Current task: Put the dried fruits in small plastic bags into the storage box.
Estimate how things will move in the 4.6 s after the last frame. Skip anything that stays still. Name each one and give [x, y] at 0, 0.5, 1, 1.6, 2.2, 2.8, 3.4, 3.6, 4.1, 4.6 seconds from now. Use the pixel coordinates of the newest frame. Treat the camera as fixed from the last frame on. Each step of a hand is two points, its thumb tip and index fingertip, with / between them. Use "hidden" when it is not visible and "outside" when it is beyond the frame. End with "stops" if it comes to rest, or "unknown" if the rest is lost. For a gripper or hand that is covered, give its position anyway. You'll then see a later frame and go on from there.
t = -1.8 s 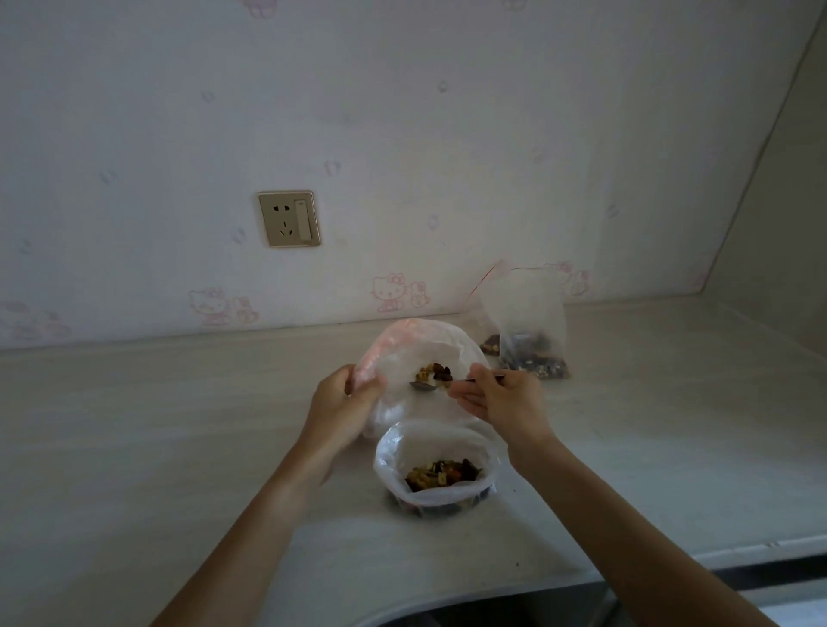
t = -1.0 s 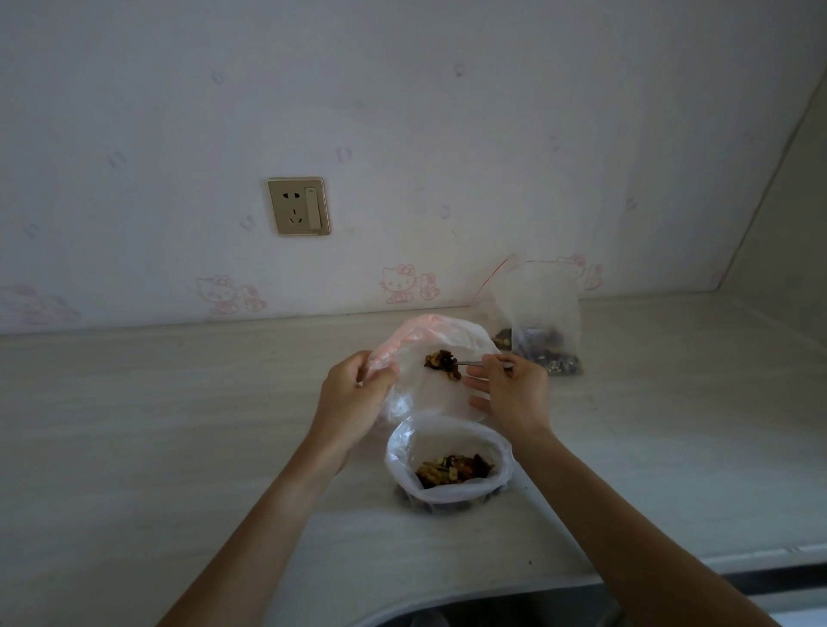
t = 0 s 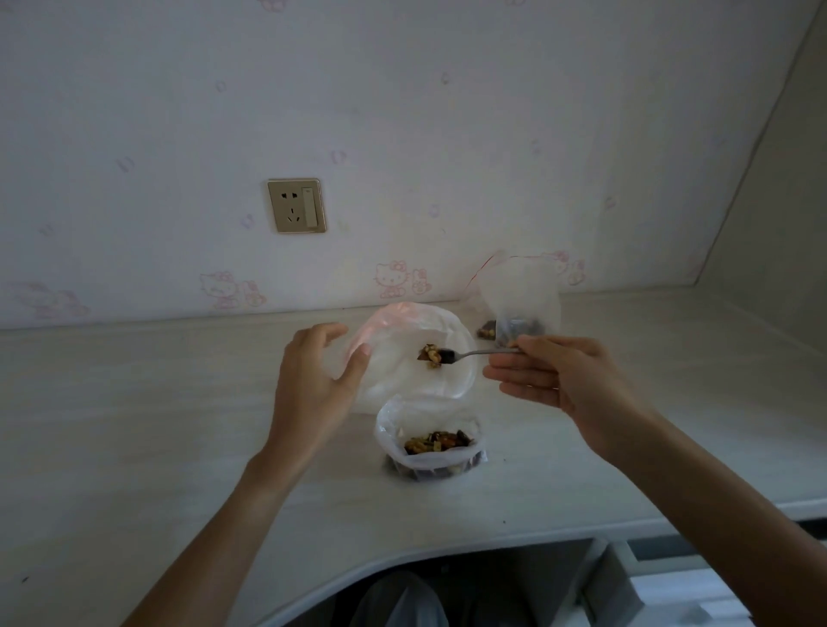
metal spoon: [472, 353] [487, 401] [484, 386] [455, 362] [448, 349] [448, 348] [480, 340] [483, 353] [475, 410] [491, 358]
left hand: [363, 347]/[345, 328] [402, 394]/[402, 409] [398, 376]/[386, 393] [378, 344]/[370, 349] [389, 340]/[380, 361] [384, 335]/[380, 354] [386, 325]/[361, 316] [375, 339]/[359, 322] [404, 391]/[405, 404] [396, 338]/[387, 348]
right hand: [520, 341]/[501, 351] [523, 386]/[505, 390] [527, 371]/[509, 376] [478, 346]/[465, 359] [461, 341]/[448, 352] [463, 343]/[453, 345] [517, 329]/[504, 336] [535, 337]/[515, 345] [519, 410]/[497, 402] [530, 351]/[516, 352]

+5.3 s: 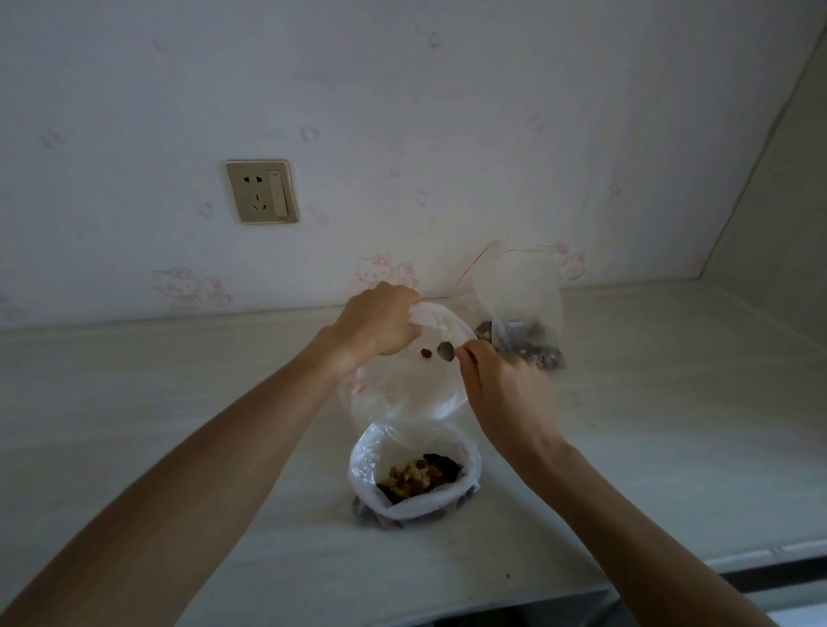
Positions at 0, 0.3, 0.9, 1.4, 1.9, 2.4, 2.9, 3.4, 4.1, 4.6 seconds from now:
metal spoon: [452, 352] [453, 353] [449, 357] [456, 360] [505, 359] [557, 603] [521, 479] [448, 421] [471, 491] [471, 491]
small zip bag of dried fruit: [415, 477] [415, 477] [415, 477] [415, 477] [415, 477] [415, 482] [412, 476] [411, 458] [423, 471] [417, 462]
white and pink plastic bag: [408, 367] [407, 369] [412, 370] [415, 370] [418, 376] [434, 455] stops
left hand: [423, 324]/[410, 319] [418, 330]/[403, 333] [417, 322]/[415, 332] [411, 326]/[410, 333] [418, 328]/[401, 295] [379, 421]/[375, 431] [370, 432]/[351, 436] [375, 409]/[362, 423] [391, 446]/[401, 453] [365, 445]/[363, 456]
right hand: [468, 345]/[470, 371] [470, 346]/[466, 369] [464, 346]/[450, 359] [473, 355]/[459, 366] [528, 331]/[508, 345] [531, 410]/[513, 424] [522, 375]/[504, 379] [462, 382]/[481, 391] [451, 443]/[443, 454] [458, 422]/[463, 430]

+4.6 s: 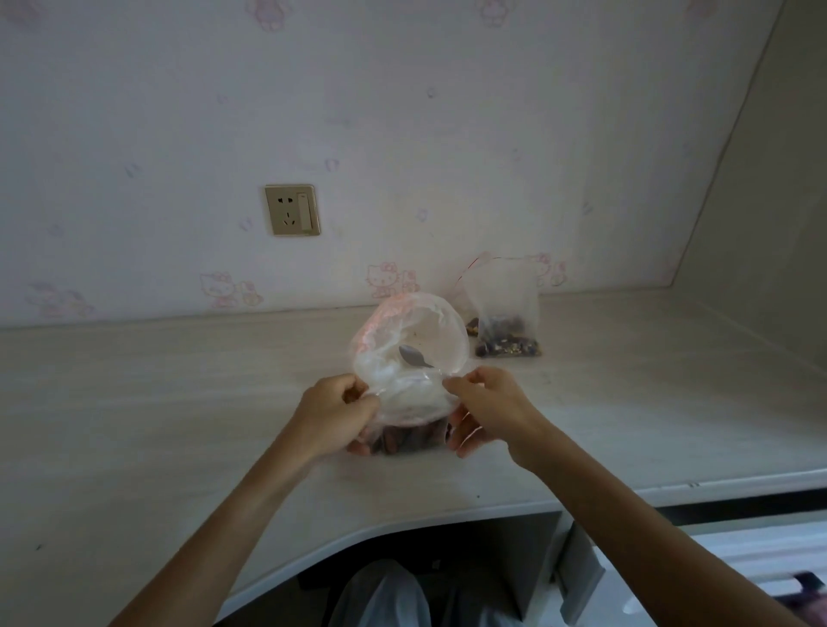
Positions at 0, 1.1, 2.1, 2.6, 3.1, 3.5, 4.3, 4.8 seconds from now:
small zip bag of dried fruit: [411, 418] [410, 404] [416, 399] [417, 402] [412, 398] [410, 399] [415, 390] [416, 385]
left hand: [371, 402]/[369, 411] [373, 370]/[373, 385] [347, 369]/[354, 365] [401, 358]/[395, 367] [355, 353]/[362, 346] [396, 351]/[377, 354] [393, 326]/[393, 321] [380, 304]/[380, 302]
right hand: [444, 386]/[448, 393] [448, 374]/[443, 382] [462, 364]/[459, 356] [444, 352]/[432, 358] [475, 350]/[466, 341] [447, 328]/[453, 358] [463, 327]/[460, 334] [451, 309]/[450, 311]

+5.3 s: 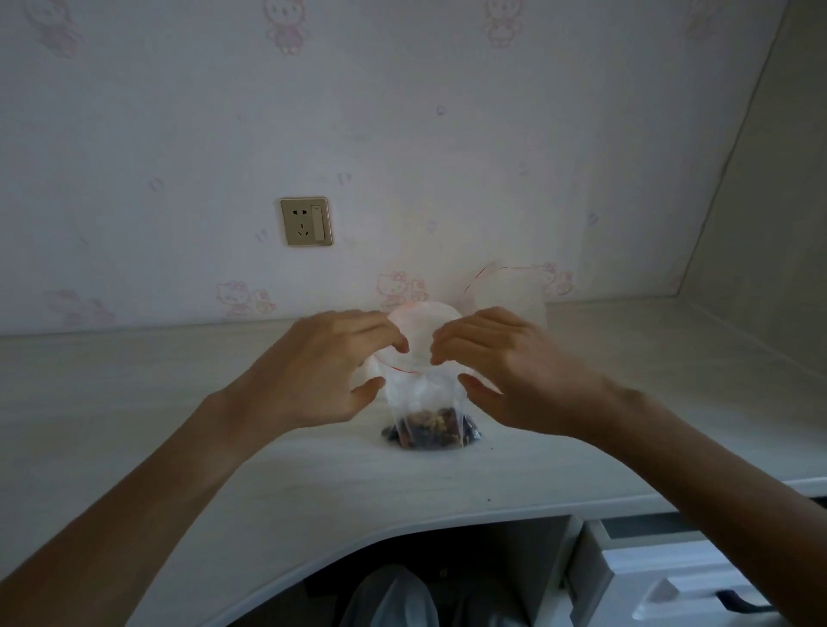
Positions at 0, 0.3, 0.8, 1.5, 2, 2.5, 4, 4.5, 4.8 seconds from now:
small zip bag of dried fruit: [429, 406] [429, 401] [426, 398] [421, 400] [427, 403] [432, 403] [440, 392] [433, 387] [428, 387]
left hand: [381, 383]/[402, 352] [395, 380]/[393, 356] [405, 328]/[368, 358] [425, 320]/[386, 347] [407, 321]/[382, 332] [402, 312]/[383, 327] [421, 350]/[393, 329] [398, 345]/[401, 316] [394, 343]/[386, 290]
right hand: [466, 378]/[436, 359] [467, 363]/[437, 343] [430, 342]/[460, 350] [426, 347]/[433, 336] [439, 315]/[449, 324] [443, 299]/[449, 311] [447, 344]/[440, 330] [444, 336]/[470, 326] [450, 323]/[469, 301]

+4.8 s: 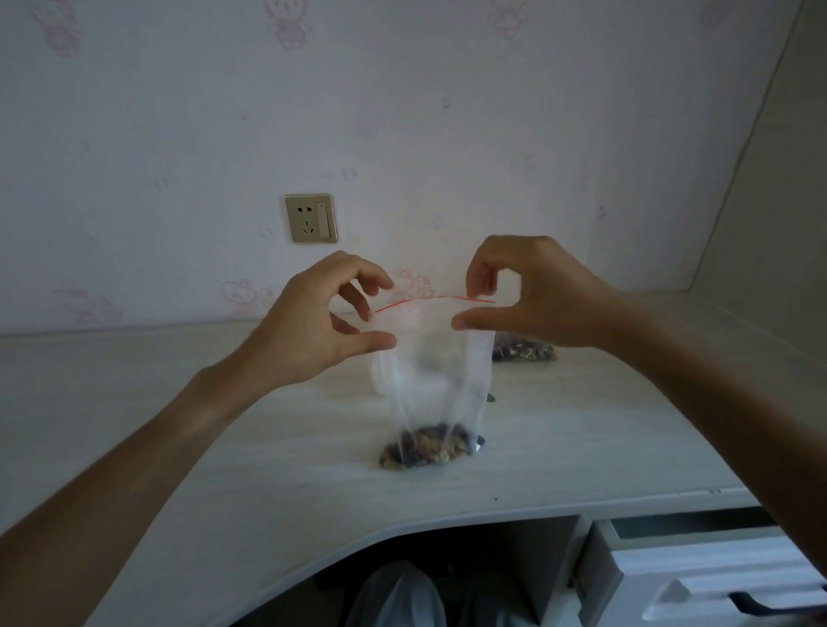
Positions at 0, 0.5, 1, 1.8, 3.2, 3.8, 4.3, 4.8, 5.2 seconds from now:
small zip bag of dried fruit: [433, 385] [425, 385] [531, 335] [521, 321] stops
left hand: [399, 341]/[390, 287] [403, 386]/[411, 386] [446, 402]/[453, 402] [455, 435]/[461, 429] unknown
right hand: [456, 321]/[475, 298] [444, 396]/[445, 365] [563, 331]/[534, 362] [562, 309]/[571, 310] [74, 476]/[47, 511] unknown

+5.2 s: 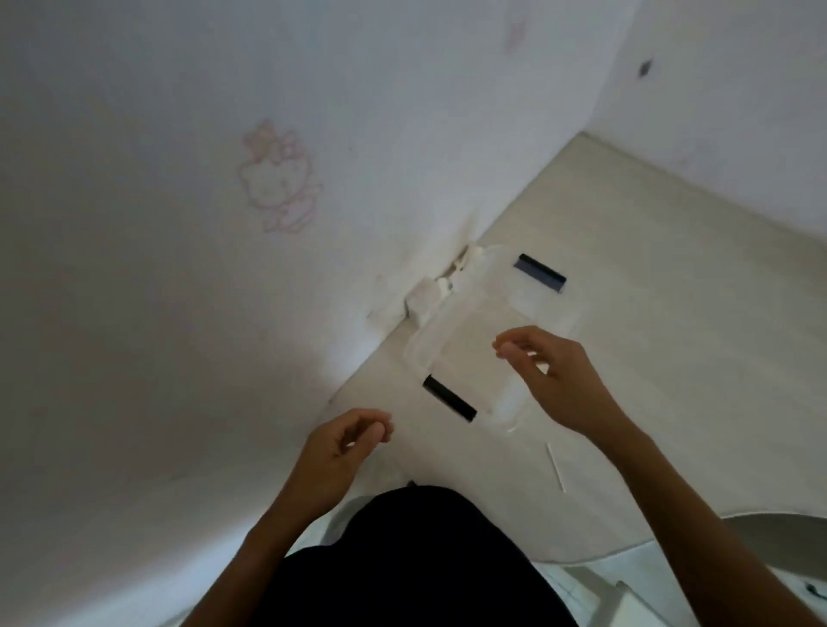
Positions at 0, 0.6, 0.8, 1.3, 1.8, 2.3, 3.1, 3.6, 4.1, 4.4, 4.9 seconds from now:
clear storage box with black latches: [491, 336] [489, 336] [501, 339] [614, 556] outside outside outside outside outside outside outside
left hand: [378, 429]/[389, 423] [434, 374]/[439, 382] [412, 341]/[414, 351] [545, 432]/[536, 451] outside outside outside outside outside outside outside
right hand: [504, 347]/[495, 344] [546, 273]/[553, 282] [596, 297]/[602, 297] outside outside outside outside outside outside outside outside

